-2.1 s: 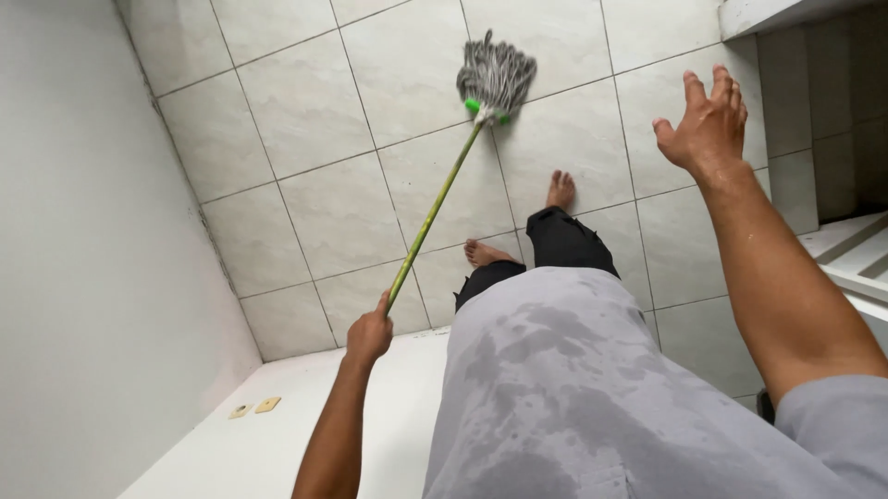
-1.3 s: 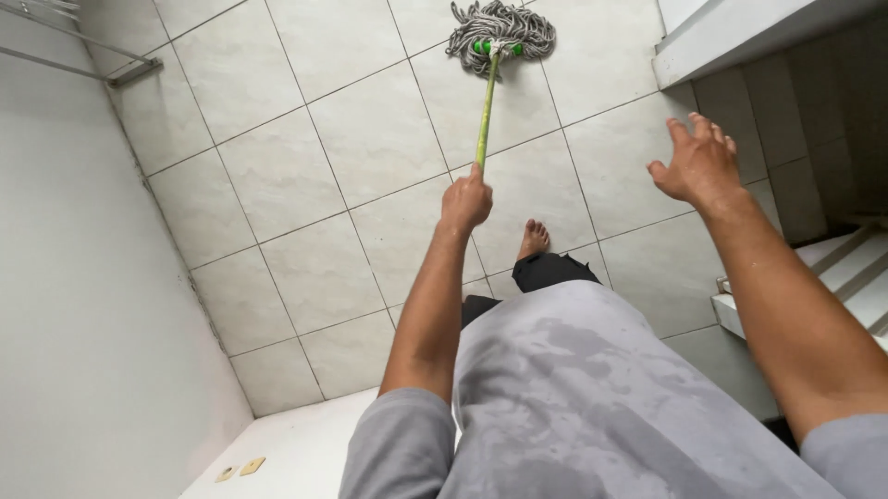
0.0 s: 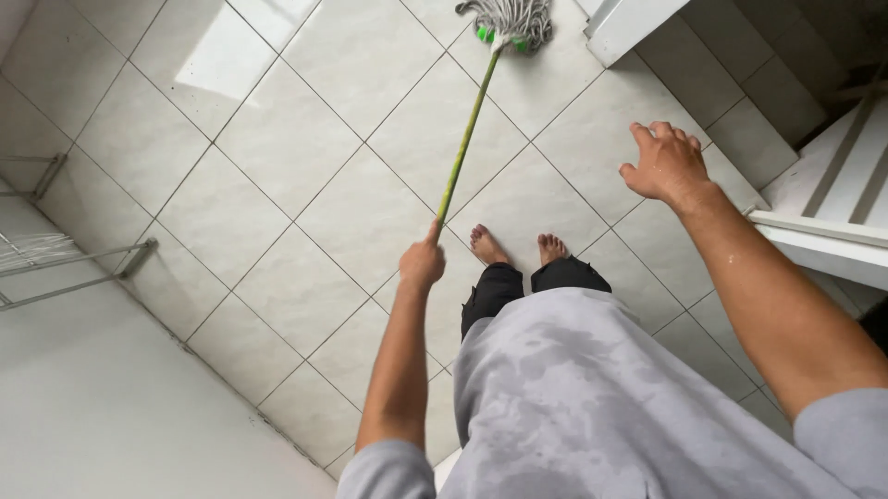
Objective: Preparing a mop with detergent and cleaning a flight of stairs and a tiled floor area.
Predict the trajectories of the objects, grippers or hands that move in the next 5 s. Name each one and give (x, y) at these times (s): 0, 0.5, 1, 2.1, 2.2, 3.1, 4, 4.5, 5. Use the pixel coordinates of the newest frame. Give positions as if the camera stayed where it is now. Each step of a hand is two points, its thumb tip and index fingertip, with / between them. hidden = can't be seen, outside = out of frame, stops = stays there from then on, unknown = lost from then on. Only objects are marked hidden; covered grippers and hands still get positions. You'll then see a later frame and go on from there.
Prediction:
string mop with green handle: (477, 104) (447, 204) (525, 92) (514, 66) (500, 128) (418, 425) (265, 479) (267, 481) outside
left hand: (438, 249)/(436, 220) (368, 330)/(382, 301) (464, 208)/(472, 190) (507, 206)/(498, 219) (503, 269)/(498, 284) (500, 414)/(508, 408) outside outside outside
right hand: (627, 166)/(636, 128) (622, 163)/(641, 123) (671, 166)/(694, 125) (778, 102)/(766, 68) (736, 109)/(718, 79) (529, 403)/(521, 381) (301, 438)/(307, 425) (301, 450)/(307, 426) (275, 469)/(280, 449)

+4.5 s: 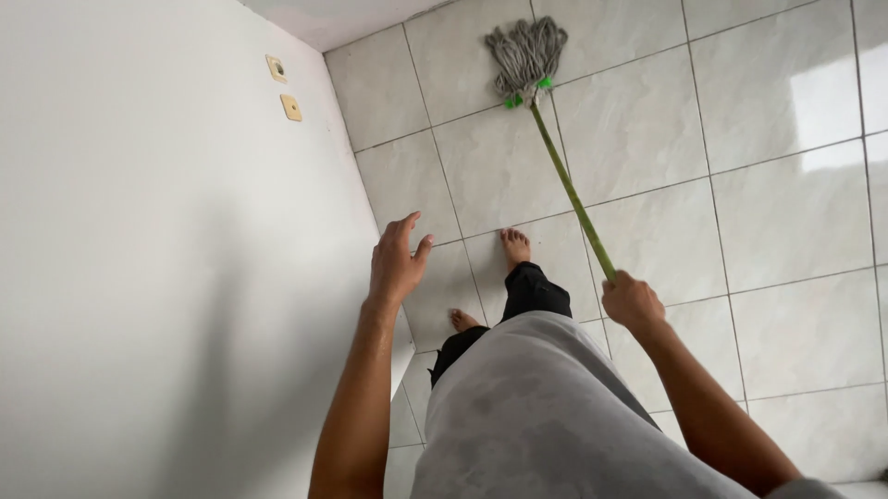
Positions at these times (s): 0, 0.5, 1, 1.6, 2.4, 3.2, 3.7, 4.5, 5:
string mop with green handle: (558, 164) (530, 94) (517, 233) (437, 133) (413, 115) (405, 144) (396, 178) (412, 172) (512, 347)
left hand: (430, 238)/(418, 216) (424, 243)/(398, 205) (392, 256)/(368, 224) (358, 291)/(337, 264) (324, 298)/(303, 274) (349, 287)/(325, 262) (343, 314)/(322, 296) (343, 351)/(325, 329) (382, 406)/(357, 369)
right hand: (605, 283)/(614, 284) (570, 187)/(581, 190) (585, 348)/(595, 335) (487, 214)/(490, 196) (471, 180)/(471, 162) (497, 209)/(489, 192) (486, 246)/(485, 230) (493, 244)/(496, 230) (547, 469)/(558, 448)

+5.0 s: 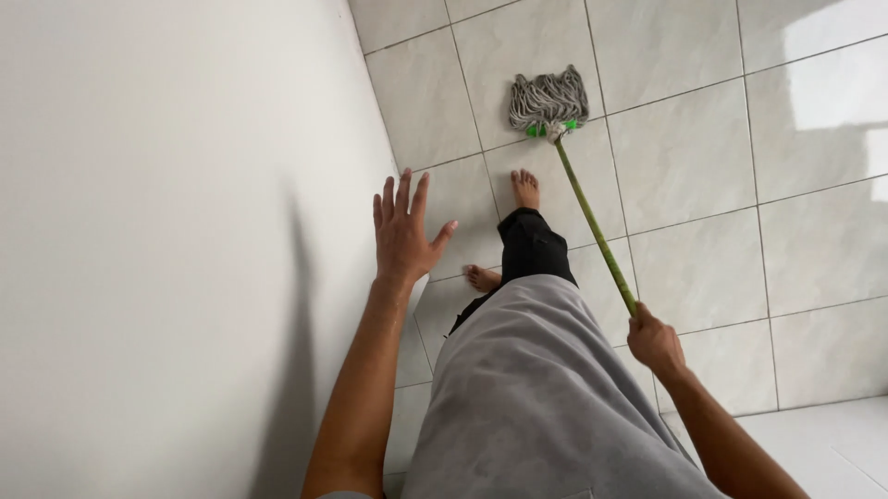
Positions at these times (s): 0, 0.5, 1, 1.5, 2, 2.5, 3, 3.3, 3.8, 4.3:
string mop with green handle: (580, 195) (605, 60) (638, 161) (616, 61) (595, 180) (509, 120) (534, 224) (468, 140) (542, 223) (456, 152)
left hand: (454, 221)/(425, 175) (519, 212)/(492, 162) (555, 185)/(530, 137) (531, 208)/(499, 171) (497, 243)/(462, 208) (475, 282)/(437, 255) (451, 312)/(411, 283) (458, 301)/(416, 276) (449, 295)/(402, 276) (463, 309)/(419, 291)
right hand: (627, 318)/(632, 305) (630, 142)/(633, 126) (684, 283)/(685, 268) (661, 170)/(657, 152) (694, 278)/(690, 259) (586, 208)/(578, 182) (616, 310)/(610, 289) (546, 197)/(543, 183) (655, 278)/(646, 259) (550, 196)/(545, 183)

